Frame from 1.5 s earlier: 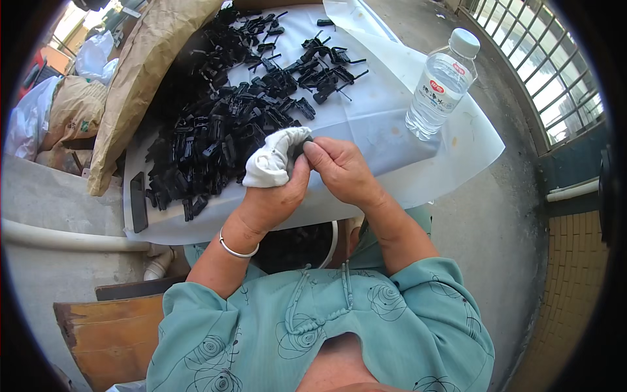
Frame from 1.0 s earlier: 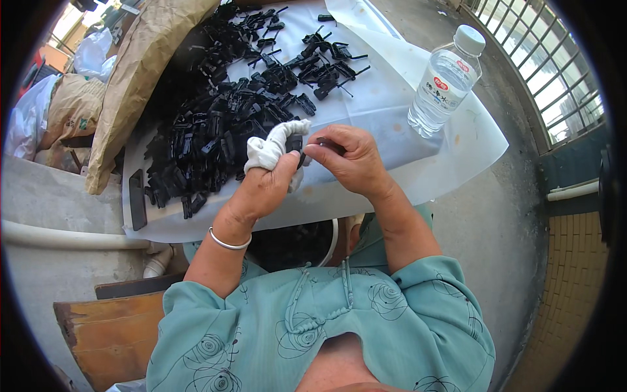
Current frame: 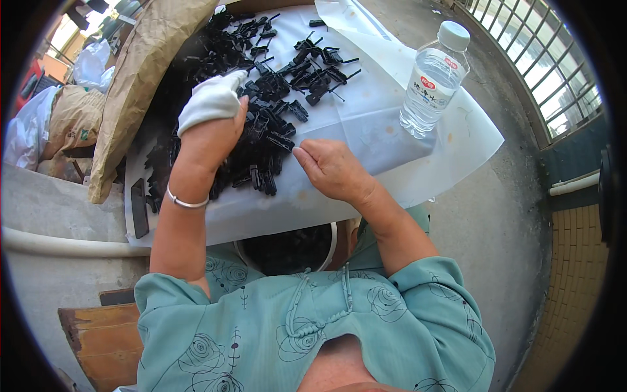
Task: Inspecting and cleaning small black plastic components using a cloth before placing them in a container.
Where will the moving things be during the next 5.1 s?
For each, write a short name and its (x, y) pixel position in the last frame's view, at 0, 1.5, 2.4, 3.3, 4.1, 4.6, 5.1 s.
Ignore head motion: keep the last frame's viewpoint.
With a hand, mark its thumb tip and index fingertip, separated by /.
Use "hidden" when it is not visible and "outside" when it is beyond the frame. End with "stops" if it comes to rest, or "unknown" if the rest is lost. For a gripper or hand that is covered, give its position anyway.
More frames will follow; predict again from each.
small black plastic clip: hidden (320, 107) hidden hidden (271, 259) (271, 226) (270, 230)
left hand: (245, 95)/(241, 74) (304, 108)/(312, 94) (265, 246)/(267, 237) (278, 262)/(282, 252) (259, 252)/(265, 238) (271, 232)/(271, 212) (270, 235)/(268, 214)
right hand: (297, 150)/(312, 159) (325, 112)/(339, 101) (304, 244)/(307, 237) (328, 256)/(321, 248) (287, 254)/(256, 244) (270, 246)/(280, 235) (279, 232)/(288, 240)

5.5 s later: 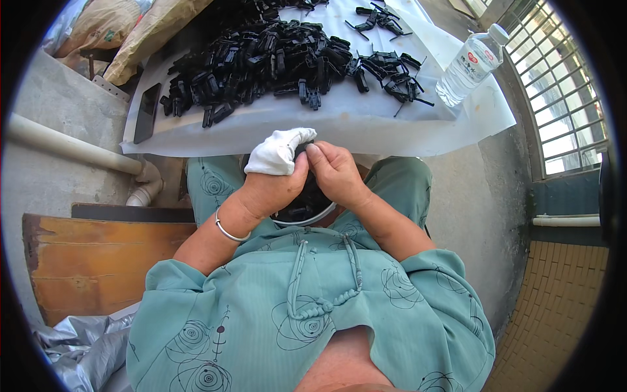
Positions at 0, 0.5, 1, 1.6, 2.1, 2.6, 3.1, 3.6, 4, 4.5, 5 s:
small black plastic clip: (302, 150) (302, 142) (306, 149) (316, 127) hidden hidden hidden hidden hidden hidden hidden
small black plastic clip: hidden hidden hidden hidden hidden hidden hidden (383, 221) (422, 209) (494, 181) (339, 72)
left hand: (305, 153)/(308, 135) (306, 149)/(306, 127) (310, 158)/(319, 137) (318, 137)/(327, 121) (278, 101)/(283, 87) (292, 124)/(304, 124) (301, 177)/(304, 172) (323, 189)/(322, 183) (310, 190)/(308, 183) (374, 192)/(382, 197) (337, 81)/(338, 64)
right hand: (307, 148)/(306, 163) (318, 141)/(319, 154) (314, 151)/(317, 151) (319, 136)/(321, 151) (313, 174)/(317, 168) (318, 134)/(316, 127) (416, 148)/(416, 154) (416, 213)/(416, 211) (370, 225)/(369, 224) (492, 189)/(491, 182) (331, 89)/(340, 80)

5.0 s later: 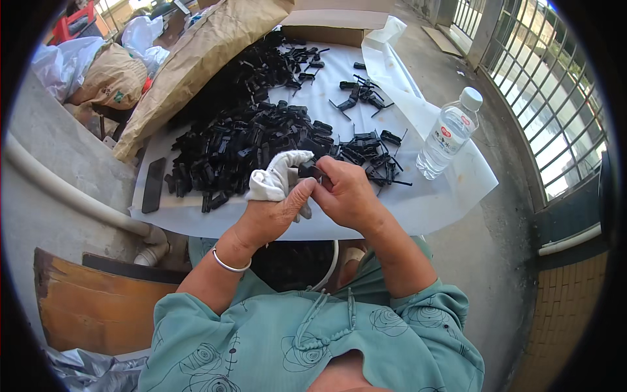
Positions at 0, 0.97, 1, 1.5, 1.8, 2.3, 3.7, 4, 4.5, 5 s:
small black plastic clip: hidden hidden hidden hidden hidden hidden (320, 175) (315, 183) (303, 164) (314, 176)
left hand: (308, 179)/(310, 160) (324, 187)/(327, 170) (323, 186)/(325, 169) (311, 176)/(308, 158) (310, 178)/(316, 156) (317, 186)/(325, 172) (320, 187)/(323, 170) (318, 188)/(322, 168) (307, 169)/(311, 151) (317, 186)/(324, 172)
right hand: (307, 183)/(314, 173) (327, 179)/(334, 187) (326, 181)/(333, 189) (323, 181)/(325, 182) (327, 185)/(328, 178) (321, 180)/(328, 191) (328, 176)/(334, 185) (320, 178)/(324, 190) (332, 181)/(334, 175) (321, 182)/(327, 188)

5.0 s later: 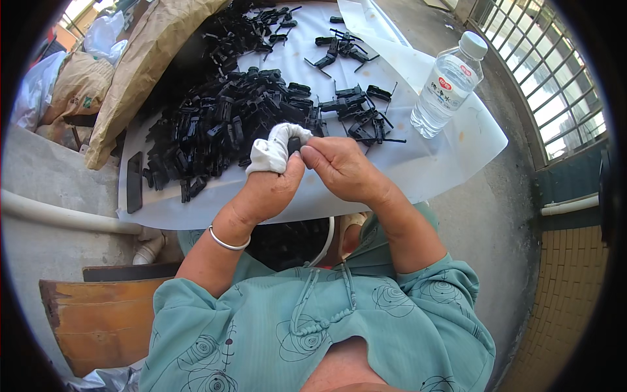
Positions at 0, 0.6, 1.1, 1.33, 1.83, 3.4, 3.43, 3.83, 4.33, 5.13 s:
small black plastic clip: (330, 107) (329, 106) (296, 143) (304, 149) (292, 149) hidden hidden hidden hidden hidden
small black plastic clip: hidden hidden hidden hidden hidden hidden hidden (304, 190) (296, 144) (306, 146)
left hand: (299, 157)/(306, 141) (254, 110)/(254, 79) (290, 139)/(294, 126) (304, 156)/(306, 136) (297, 156)/(298, 135) (246, 109)/(240, 74) (246, 115)/(242, 83) (286, 191)/(305, 177) (300, 140)/(288, 141) (308, 160)/(306, 140)
right hand: (303, 153)/(311, 159) (337, 115)/(344, 103) (309, 161)/(308, 141) (306, 140)/(324, 145) (300, 146)/(300, 160) (329, 113)/(334, 113) (330, 114)/(334, 113) (319, 163)/(319, 157) (297, 178)/(296, 168) (310, 141)/(319, 151)

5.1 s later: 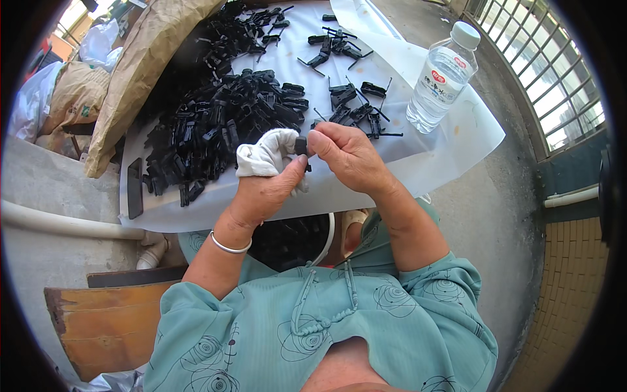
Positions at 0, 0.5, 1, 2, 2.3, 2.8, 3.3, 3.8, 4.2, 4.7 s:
small black plastic clip: (302, 147) (295, 150) (297, 159) hidden hidden hidden hidden hidden hidden hidden
small black plastic clip: hidden hidden hidden (359, 135) (346, 153) (321, 164) (297, 134) (306, 145) (299, 147) (273, 132)
left hand: (305, 160)/(302, 140) (301, 159)/(292, 137) (293, 162)/(301, 137) (283, 133)/(283, 113) (304, 149)/(308, 138) (313, 171)/(318, 152) (297, 141)/(292, 123) (304, 158)/(304, 135) (298, 150)/(302, 126) (284, 139)/(281, 114)
right hand: (305, 141)/(315, 151) (299, 149)/(308, 163) (305, 154)/(306, 147) (369, 139)/(368, 128) (342, 126)/(342, 120) (315, 131)/(312, 143) (297, 169)/(298, 161) (306, 143)/(319, 147) (303, 143)/(312, 157) (314, 160)/(316, 152)

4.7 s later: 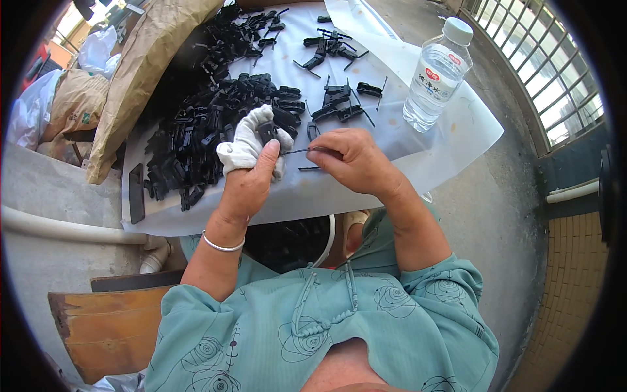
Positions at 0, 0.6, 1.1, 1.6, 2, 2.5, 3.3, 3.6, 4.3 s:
small black plastic clip: (268, 135) (292, 150) hidden hidden hidden hidden hidden hidden hidden
small black plastic clip: hidden hidden (327, 153) (299, 145) (303, 150) (293, 151) (291, 152) (290, 154) hidden
left hand: (279, 142)/(276, 117) (296, 160)/(299, 139) (251, 126)/(241, 97) (287, 147)/(292, 134) (305, 158)/(305, 137) (297, 157)/(294, 135) (300, 160)/(304, 139) (292, 163)/(297, 142) (279, 137)/(278, 118)
right hand: (310, 162)/(312, 155) (300, 153)/(311, 161) (336, 165)/(346, 159) (306, 170)/(318, 160) (305, 141)/(319, 148) (297, 145)/(305, 158) (299, 154)/(306, 152) (292, 155)/(302, 163) (318, 138)/(325, 132)

